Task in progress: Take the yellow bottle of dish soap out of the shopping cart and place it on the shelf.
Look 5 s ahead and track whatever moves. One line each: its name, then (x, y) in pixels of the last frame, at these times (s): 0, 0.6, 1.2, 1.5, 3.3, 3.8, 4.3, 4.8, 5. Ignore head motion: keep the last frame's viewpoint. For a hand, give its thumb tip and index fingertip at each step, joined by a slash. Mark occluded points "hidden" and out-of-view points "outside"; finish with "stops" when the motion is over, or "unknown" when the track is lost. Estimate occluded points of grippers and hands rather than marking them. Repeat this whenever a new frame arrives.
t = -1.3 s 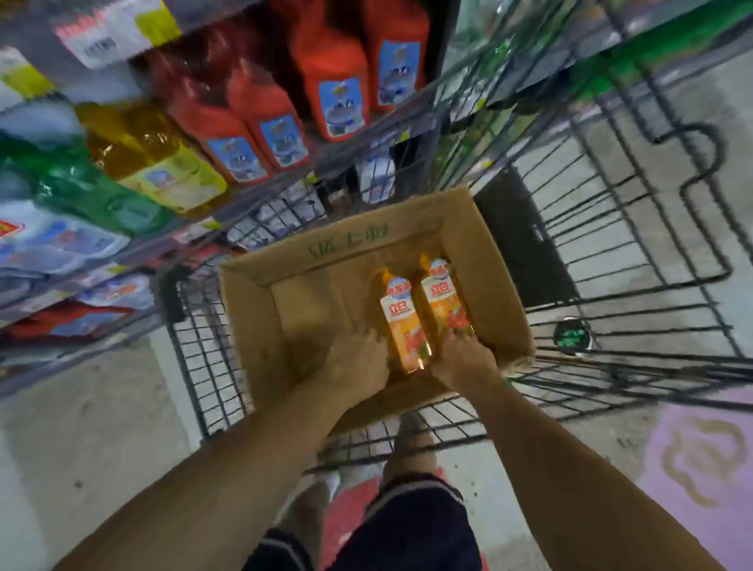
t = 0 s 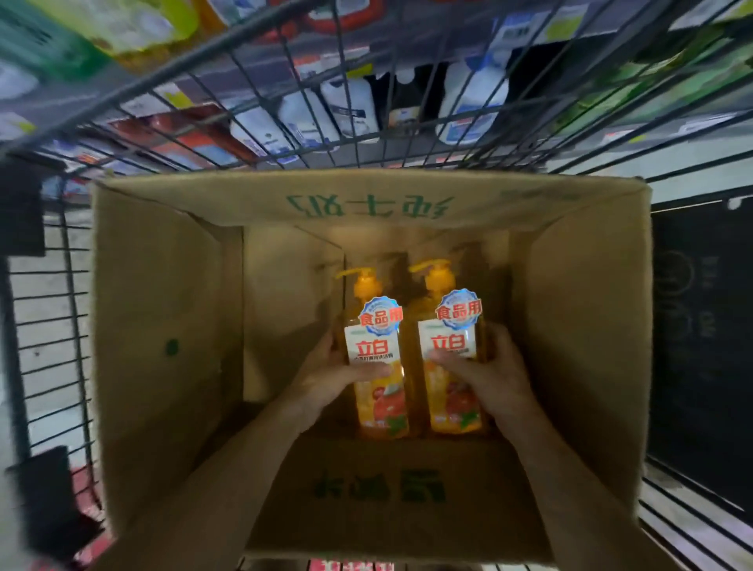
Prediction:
yellow dish soap pump bottle: (376, 359) (169, 433) hidden hidden hidden hidden hidden hidden hidden
yellow dish soap pump bottle: (449, 353) (266, 474) hidden hidden hidden hidden hidden hidden hidden
left hand: (393, 376)/(367, 337) (177, 490)/(138, 352) unknown
right hand: (427, 358)/(463, 324) (279, 476)/(365, 369) unknown

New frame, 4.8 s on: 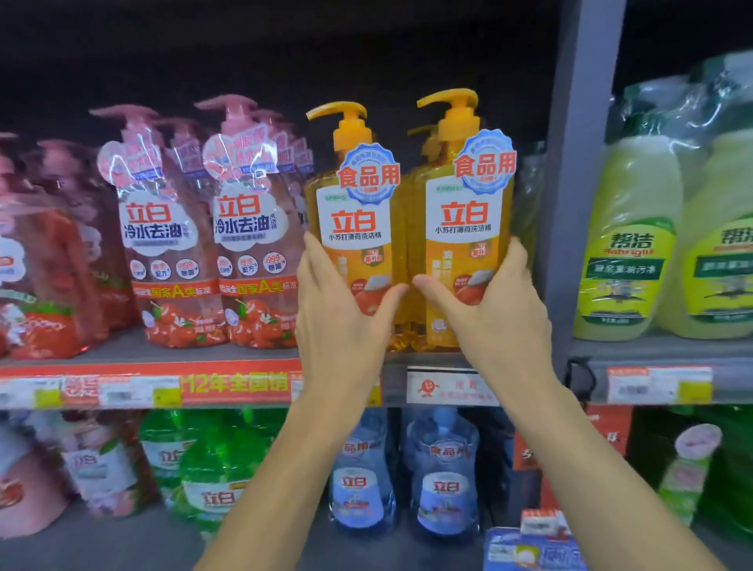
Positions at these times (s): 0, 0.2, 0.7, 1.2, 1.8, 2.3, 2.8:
yellow dish soap pump bottle: (355, 239) (359, 238) (364, 230) stops
yellow dish soap pump bottle: (460, 232) (461, 230) (461, 232) (465, 232) (455, 225) (445, 222) (444, 218)
left hand: (403, 278)/(305, 225) (399, 275)/(314, 220) (393, 266)/(323, 218) (389, 271)/(329, 221) (399, 329)/(368, 366) (409, 333)/(372, 356) (410, 340)/(377, 329)
right hand: (414, 275)/(498, 235) (418, 278)/(494, 241) (423, 280)/(493, 241) (429, 285)/(497, 245) (429, 283)/(481, 254) (422, 283)/(465, 251) (431, 301)/(473, 272)

